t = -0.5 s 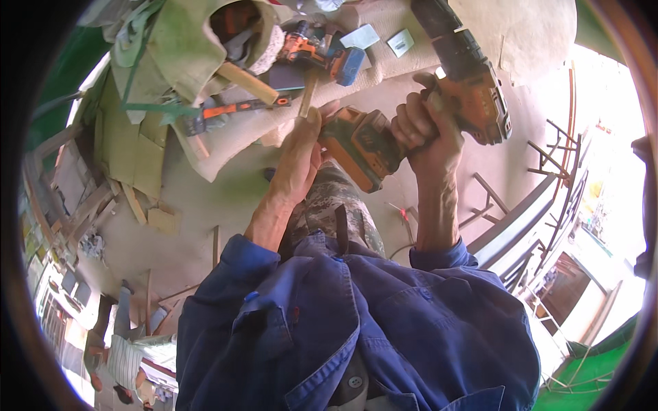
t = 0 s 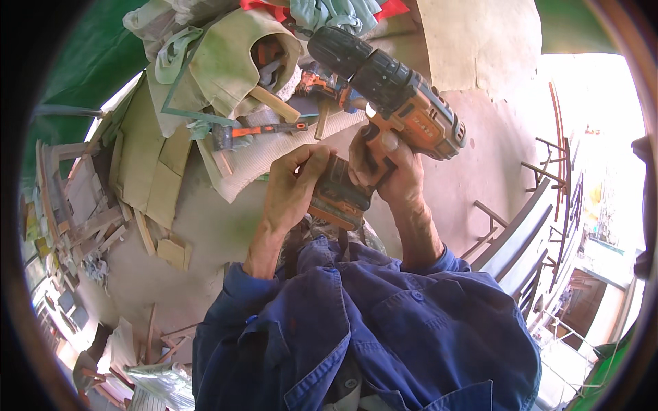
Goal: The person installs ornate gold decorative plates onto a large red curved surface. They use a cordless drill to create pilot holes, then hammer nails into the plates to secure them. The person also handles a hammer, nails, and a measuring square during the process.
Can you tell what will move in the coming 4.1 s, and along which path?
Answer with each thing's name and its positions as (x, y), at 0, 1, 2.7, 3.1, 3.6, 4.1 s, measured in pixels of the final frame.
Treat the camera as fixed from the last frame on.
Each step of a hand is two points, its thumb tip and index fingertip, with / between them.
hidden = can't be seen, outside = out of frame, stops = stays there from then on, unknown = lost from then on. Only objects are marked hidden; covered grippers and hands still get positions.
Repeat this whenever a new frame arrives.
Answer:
orange and black cordless drill: (391, 121) (381, 80) hidden hidden hidden hidden
yellow utility knife: hidden hidden (56, 262) (56, 262) (56, 262) (74, 290)
left hand: (325, 148)/(335, 155) (299, 193)/(303, 193) (107, 324)/(109, 320) (69, 284)/(68, 283) (64, 260)/(62, 261) (84, 295)/(85, 289)
right hand: (388, 134)/(354, 118) (359, 91)/(358, 82) (123, 268)/(125, 263) (121, 242)/(124, 239) (128, 301)/(133, 297) (82, 290)/(76, 278)

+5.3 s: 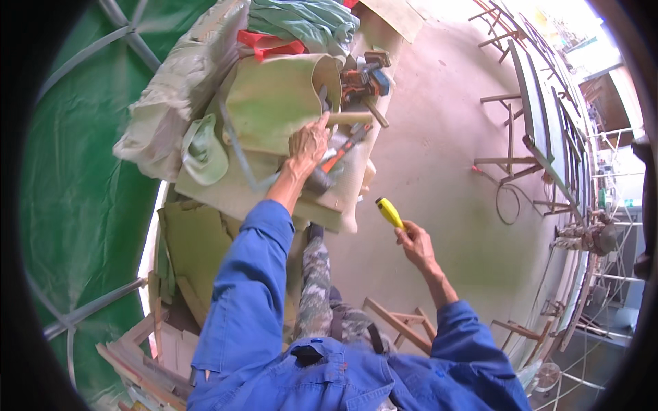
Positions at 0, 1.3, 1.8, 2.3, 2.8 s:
left hand: (328, 131)/(327, 116) (335, 232)/(333, 229) (412, 295)/(412, 289) (418, 374)/(415, 370) (377, 399)/(374, 395)
right hand: (396, 232)/(398, 225) (415, 302)/(412, 300) (316, 373)/(312, 369) (268, 344)/(265, 336) (293, 337)/(293, 334)

